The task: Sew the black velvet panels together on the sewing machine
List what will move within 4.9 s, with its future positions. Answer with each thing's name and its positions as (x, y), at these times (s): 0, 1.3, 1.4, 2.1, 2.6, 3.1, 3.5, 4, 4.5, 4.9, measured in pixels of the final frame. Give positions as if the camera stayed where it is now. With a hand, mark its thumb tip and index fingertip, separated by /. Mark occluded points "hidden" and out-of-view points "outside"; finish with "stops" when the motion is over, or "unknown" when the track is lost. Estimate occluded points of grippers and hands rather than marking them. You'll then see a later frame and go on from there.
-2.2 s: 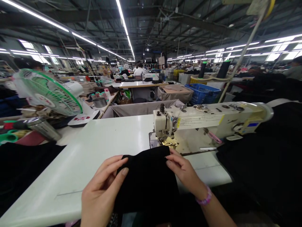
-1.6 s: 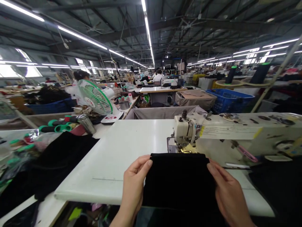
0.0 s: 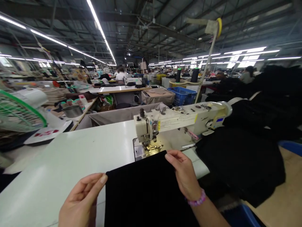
black velvet panel: (142, 192) (125, 201) (127, 198) (128, 192) (129, 191) (130, 182) (130, 180) (128, 163) (125, 147) (124, 141)
left hand: (107, 179)/(98, 178) (140, 155)/(137, 155) (141, 155)/(138, 157) (139, 154)/(140, 154) (140, 153)/(140, 156) (146, 148)/(142, 150) (142, 150)/(142, 148) (146, 191)/(155, 181) (143, 164)/(149, 159) (142, 153)/(146, 150)
right hand: (166, 155)/(166, 154) (162, 207)/(155, 209) (164, 205)/(155, 207) (162, 198)/(156, 202) (162, 199)/(156, 202) (162, 193)/(155, 196) (163, 194)/(155, 195) (158, 182)/(150, 181) (152, 159)/(147, 159) (158, 154)/(154, 151)

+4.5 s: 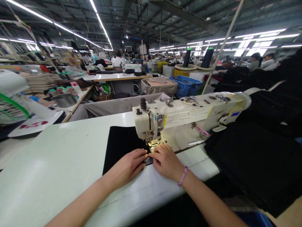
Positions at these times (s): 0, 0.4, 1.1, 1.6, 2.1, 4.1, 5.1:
black velvet panel: (123, 146) (121, 138) (110, 141) stops
black velvet panel: hidden hidden (252, 150) (230, 194) outside (150, 224) (146, 197)
left hand: (145, 164)/(151, 158) (143, 151)/(147, 147) (133, 154)/(137, 145) (193, 211)/(187, 175) (167, 192)/(169, 189) (118, 223)/outside (121, 179)/(127, 172)
right hand: (155, 158)/(149, 157) (163, 154)/(158, 150) (224, 159)/(225, 160) (198, 183)/(195, 187) (180, 190)/(177, 152) (186, 219)/(179, 220) (174, 167)/(174, 163)

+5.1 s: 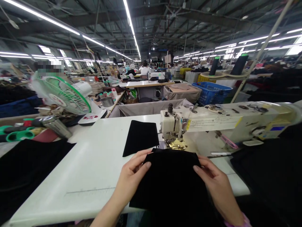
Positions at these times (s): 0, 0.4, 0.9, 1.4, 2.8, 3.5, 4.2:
black velvet panel: (169, 182) (170, 184) (169, 185) (169, 184) (142, 178) (153, 183) (152, 176)
left hand: (151, 162)/(155, 158) (143, 160)/(146, 158) (138, 163)/(139, 161) (137, 161)/(135, 161) (143, 139)/(134, 137) (164, 146)/(163, 145) unknown
right hand: (194, 165)/(194, 164) (200, 165)/(197, 161) (201, 163)/(201, 157) (203, 165)/(202, 159) (190, 190)/(192, 184) (189, 199)/(181, 202) (188, 198)/(177, 197)

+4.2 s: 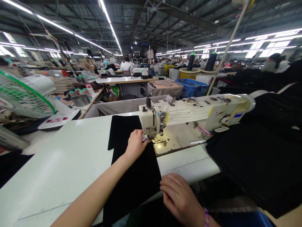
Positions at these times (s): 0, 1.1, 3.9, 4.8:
black velvet panel: (134, 178) (129, 140) (123, 136) (123, 136)
black velvet panel: (257, 161) (257, 161) (149, 186) (149, 179)
right hand: (169, 192)/(158, 193) (155, 149)/(152, 150) (174, 184)/(173, 190) (173, 156)/(170, 152)

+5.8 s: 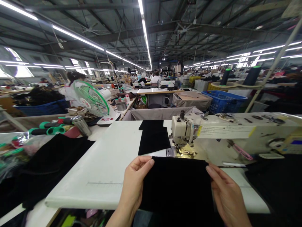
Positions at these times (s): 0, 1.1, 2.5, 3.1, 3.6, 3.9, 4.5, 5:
black velvet panel: (154, 141) (154, 141) (154, 141) (144, 125) (136, 127) (136, 139) (137, 191) (139, 196)
black velvet panel: (178, 186) (163, 184) (164, 177) (164, 158) (161, 150) (160, 146) stops
left hand: (155, 161)/(152, 161) (165, 149)/(156, 147) (176, 147)/(175, 146) (149, 135)/(147, 134) (140, 137)/(138, 136) unknown
right hand: (208, 167)/(207, 164) (200, 204)/(201, 196) (199, 202)/(189, 196) (190, 178)/(182, 175) (183, 159)/(179, 156) (184, 160)/(181, 158) (170, 188)/(170, 180) (164, 175)/(163, 174)

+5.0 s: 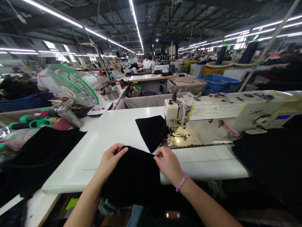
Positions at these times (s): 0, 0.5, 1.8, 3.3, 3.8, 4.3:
black velvet panel: (132, 177) (133, 168) (133, 147) hidden hidden hidden
black velvet panel: (152, 131) (152, 131) (149, 124) (152, 105) hidden hidden
black velvet panel: (274, 163) (274, 163) (274, 163) (274, 163) outside outside
left hand: (128, 147)/(126, 150) (127, 139)/(126, 141) (162, 141)/(161, 132) unknown
right hand: (156, 157)/(156, 156) (163, 162)/(163, 161) (181, 156)/(178, 155) (279, 161)/(274, 159) (284, 173)/(275, 173) outside

